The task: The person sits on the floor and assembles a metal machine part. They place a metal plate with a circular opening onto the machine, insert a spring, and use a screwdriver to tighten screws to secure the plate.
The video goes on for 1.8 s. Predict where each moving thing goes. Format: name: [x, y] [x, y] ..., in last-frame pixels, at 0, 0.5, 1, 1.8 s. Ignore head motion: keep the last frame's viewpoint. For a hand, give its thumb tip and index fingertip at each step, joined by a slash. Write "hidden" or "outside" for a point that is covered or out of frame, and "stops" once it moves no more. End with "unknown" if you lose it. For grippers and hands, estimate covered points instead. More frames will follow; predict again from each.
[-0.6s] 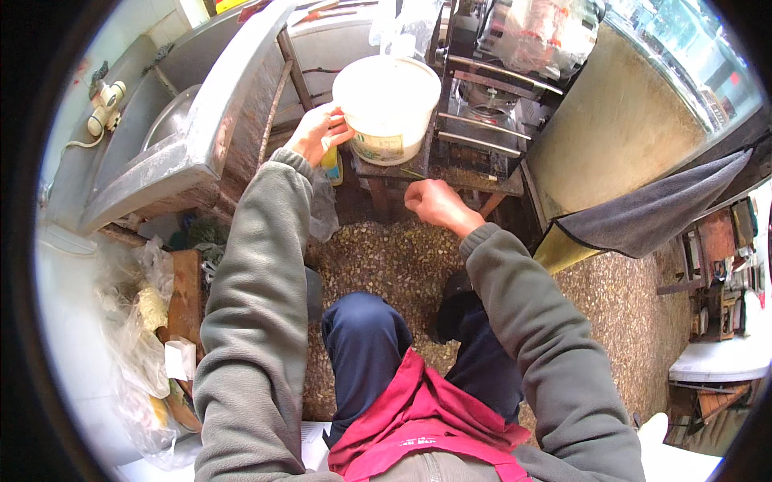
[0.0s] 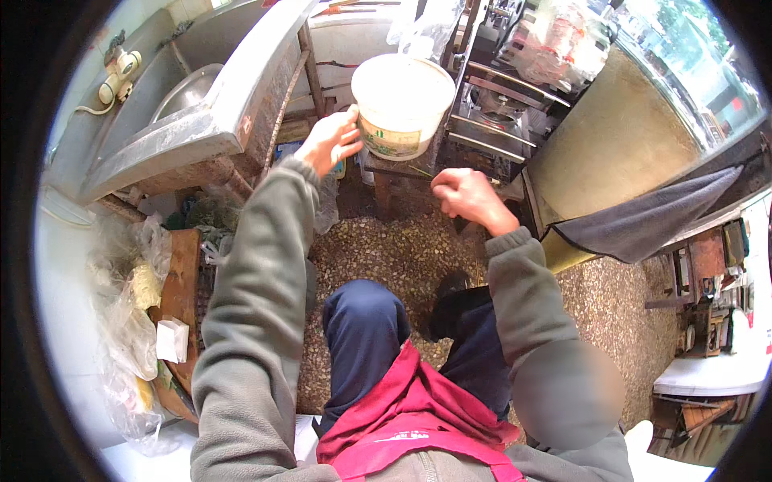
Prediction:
left hand: [353, 114]/[357, 118] [365, 284]/[369, 292] [403, 317]/[404, 317] [376, 300]/[376, 298]
right hand: [440, 191]/[435, 191] [514, 311]/[513, 305] [578, 246]/[580, 234] [592, 329]/[590, 330]

